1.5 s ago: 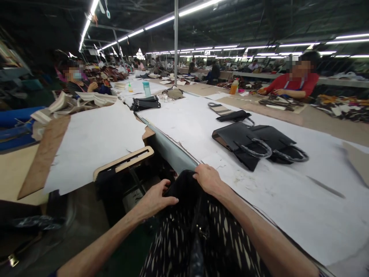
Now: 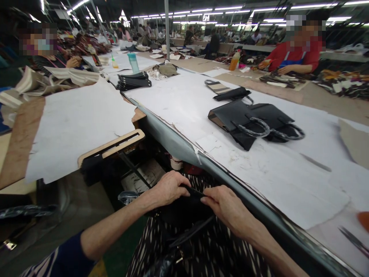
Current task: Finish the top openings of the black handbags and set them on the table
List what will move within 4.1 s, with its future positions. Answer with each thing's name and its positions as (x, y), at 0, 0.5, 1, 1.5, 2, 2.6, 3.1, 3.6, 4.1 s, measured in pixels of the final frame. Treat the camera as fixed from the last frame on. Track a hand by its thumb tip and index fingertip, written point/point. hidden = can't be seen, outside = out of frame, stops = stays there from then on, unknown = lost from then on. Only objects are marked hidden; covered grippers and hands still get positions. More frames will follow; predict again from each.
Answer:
black handbag: (183, 219) (185, 220) (184, 220) (178, 218) (179, 212) (179, 209) (177, 208) (178, 209) (176, 213)
left hand: (188, 194)/(193, 194) (189, 193)/(192, 197) (189, 194)/(192, 197) (180, 198)/(185, 189) (168, 196)/(172, 189) (172, 182)/(173, 190) (171, 183)/(171, 191) (173, 183)/(169, 192) (174, 184)/(164, 192)
right hand: (204, 199)/(212, 210) (203, 200)/(210, 209) (199, 194)/(203, 202) (193, 193)/(194, 199) (195, 191)/(196, 198) (192, 188)/(192, 192) (188, 182)/(192, 192) (189, 183)/(193, 192) (178, 186)/(181, 193)

